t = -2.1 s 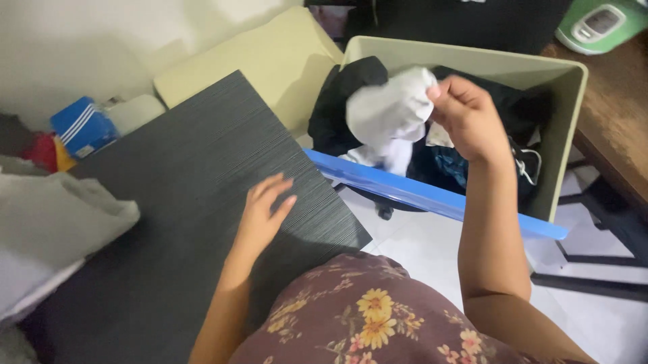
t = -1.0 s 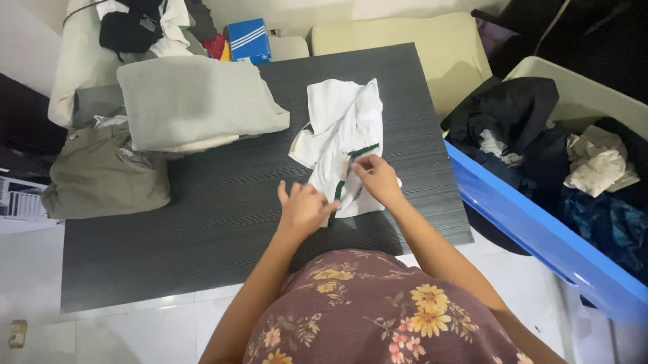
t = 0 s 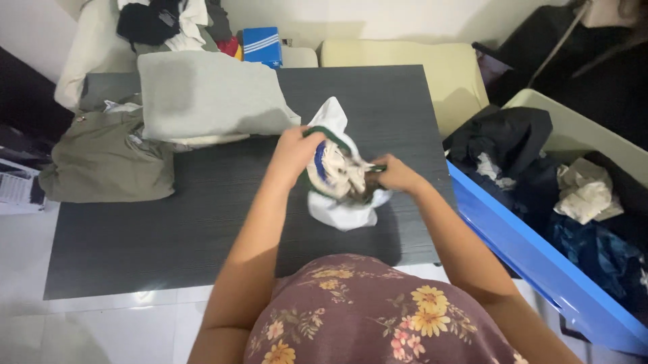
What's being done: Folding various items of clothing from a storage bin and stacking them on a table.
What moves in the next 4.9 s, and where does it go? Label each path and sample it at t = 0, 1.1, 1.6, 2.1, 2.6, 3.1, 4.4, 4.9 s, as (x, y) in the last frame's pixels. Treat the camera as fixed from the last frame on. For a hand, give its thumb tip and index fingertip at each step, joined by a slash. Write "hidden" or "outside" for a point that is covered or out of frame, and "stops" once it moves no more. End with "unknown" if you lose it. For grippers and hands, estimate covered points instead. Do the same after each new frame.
cream basketball shorts with green and blue stripes: (340, 172) (380, 173) (358, 198) (378, 151) (384, 45) (380, 102) (361, 117) (357, 134)
left hand: (321, 137)/(319, 135) (307, 166)/(310, 168) (299, 181)/(304, 171) (274, 113)/(288, 118) (280, 55)/(281, 47) (274, 0)/outside (403, 266)/(410, 254) (275, 170)/(278, 156)
right hand: (369, 177)/(367, 168) (402, 158)/(374, 157) (426, 218)/(410, 205) (480, 182)/(478, 167) (459, 112)/(467, 99) (518, 62)/(521, 57) (539, 133)/(529, 113) (411, 210)/(395, 187)

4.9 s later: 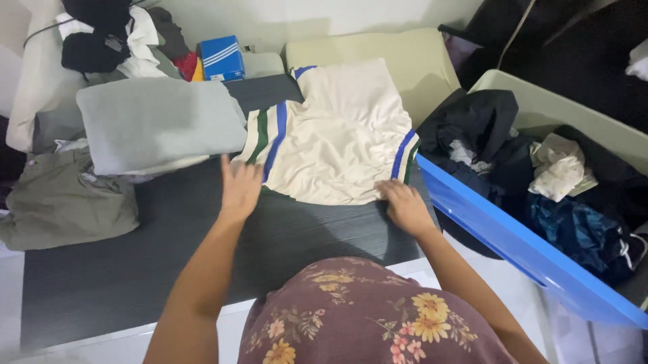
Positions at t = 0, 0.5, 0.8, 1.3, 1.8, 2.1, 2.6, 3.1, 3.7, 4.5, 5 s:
cream basketball shorts with green and blue stripes: (334, 136) (341, 187) (337, 163) (348, 161) (339, 102) (348, 90) (366, 191) (355, 193) (335, 192) (186, 64) (176, 116)
left hand: (256, 181)/(257, 166) (229, 284)/(232, 280) (251, 122)/(250, 117) (332, 192)/(327, 165) (304, 174)/(294, 163) (264, 143)/(274, 110) (333, 245)/(336, 230) (300, 230)/(302, 219) (323, 224)/(325, 238) (130, 65)/(115, 68) (144, 107)/(120, 75)
right hand: (395, 208)/(377, 186) (426, 245)/(417, 233) (453, 175)/(457, 163) (413, 195)/(425, 193) (371, 75)/(367, 68) (485, 61)/(486, 35) (448, 195)/(461, 185) (406, 188)/(411, 180) (352, 156)/(366, 155) (250, 79)/(244, 77) (315, 134)/(308, 134)

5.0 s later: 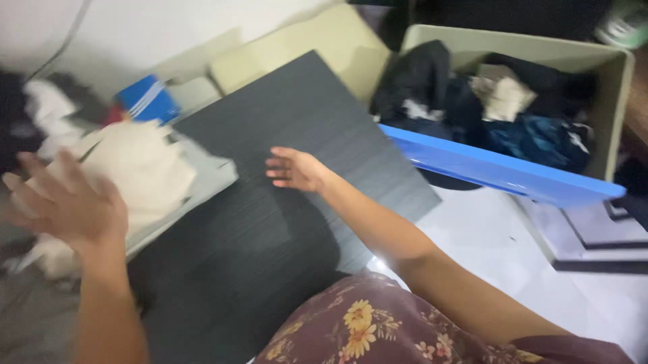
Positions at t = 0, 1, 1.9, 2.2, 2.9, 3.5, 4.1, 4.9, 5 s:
navy shorts: (430, 129) (430, 129) (471, 124) (476, 125) (318, 211) (319, 235) (321, 211) (191, 252) (102, 273)
left hand: (94, 187)/(57, 165) (296, 191)/(285, 164) (335, 202)/(337, 194) (310, 217)/(312, 209) (291, 225)/(263, 220) (292, 263)/(294, 260) (299, 220)/(265, 221) (160, 321)/(145, 321) (92, 362)/(90, 347)
right hand: (276, 151)/(270, 152) (427, 170)/(424, 142) (464, 138)/(502, 111) (489, 126)/(508, 108) (370, 218)/(366, 203) (386, 231)/(373, 224) (358, 198)/(373, 183) (298, 203)/(291, 200) (296, 213)/(289, 212)

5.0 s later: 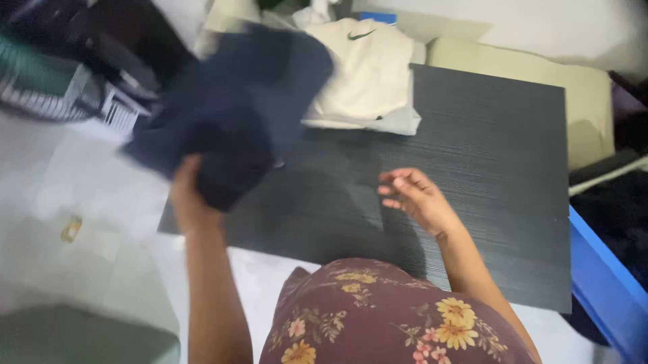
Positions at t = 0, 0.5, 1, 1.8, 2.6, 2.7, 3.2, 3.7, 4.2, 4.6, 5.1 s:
navy shorts: (231, 113) hidden hidden hidden hidden hidden hidden (208, 96) stops
black drawstring shorts: outside outside outside outside outside outside outside (536, 192) (410, 216) (439, 212) (521, 146)
right hand: (403, 179)/(395, 174) (416, 223)/(407, 218) (543, 253)/(537, 249) outside outside outside outside outside (518, 221)/(517, 239) (524, 205)/(526, 195) (602, 282)/(581, 250)

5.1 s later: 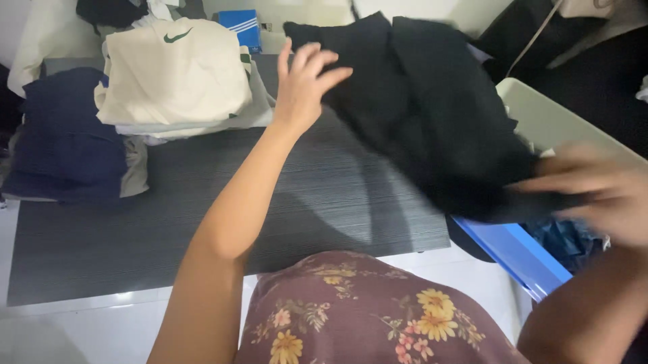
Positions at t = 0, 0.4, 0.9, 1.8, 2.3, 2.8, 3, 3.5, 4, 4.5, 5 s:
black drawstring shorts: (425, 111) (365, 163) (371, 168) (358, 163) (347, 151) (357, 160) (361, 170) (356, 141) (343, 141) (352, 159) (348, 149)
left hand: (319, 93)/(348, 73) (338, 210)/(359, 188) (360, 151)/(351, 150) (340, 171)/(340, 153) (334, 208)/(333, 203) (335, 238)/(324, 230) (329, 248)/(322, 238) (303, 137)/(297, 128) (318, 133)/(305, 135) (321, 190)/(307, 184) (330, 144)/(296, 143)
right hand: (511, 213)/(492, 190) (405, 248)/(387, 238) (405, 136)/(416, 132) (401, 232)/(385, 211) (392, 183)/(393, 174) (408, 214)/(419, 201) (414, 230)/(419, 223) (403, 142)/(404, 129) (373, 130)/(383, 130) (399, 198)/(398, 185) (385, 142)/(388, 145)

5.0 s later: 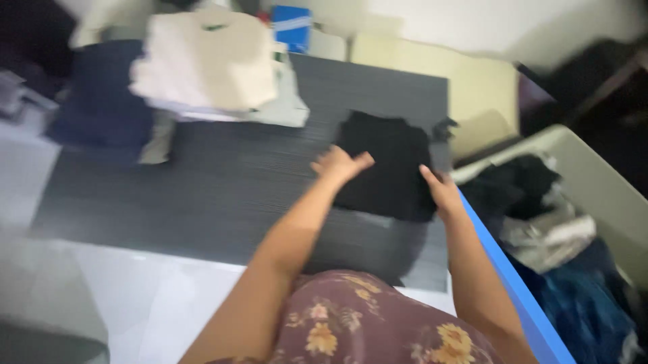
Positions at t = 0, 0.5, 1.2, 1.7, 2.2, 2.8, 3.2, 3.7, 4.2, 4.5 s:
black drawstring shorts: (387, 167) (317, 201) (140, 96) (167, 128) (160, 127) (147, 126) (137, 126) stops
teal patterned shorts: (587, 313) (587, 313) (587, 313) (587, 313) (587, 313) (617, 269) (599, 240) (522, 219) (513, 102) (402, 155)
left hand: (369, 158)/(335, 150) (287, 194)/(296, 192) (148, 126)/(161, 150) (178, 145)/(153, 160) (356, 178)/(354, 155) (423, 204)/(429, 198) (530, 265)/(551, 199) (478, 198)/(490, 164) (474, 65)/(509, 43) (351, 220)/(375, 233)
right hand: (423, 167)/(425, 170) (359, 175)/(340, 184) (296, 64)/(257, 80) (430, 190)/(402, 182) (544, 261)/(534, 251) (635, 280)/(642, 276) outside outside/(600, 150) (612, 120)/outside (427, 241)/(418, 216)

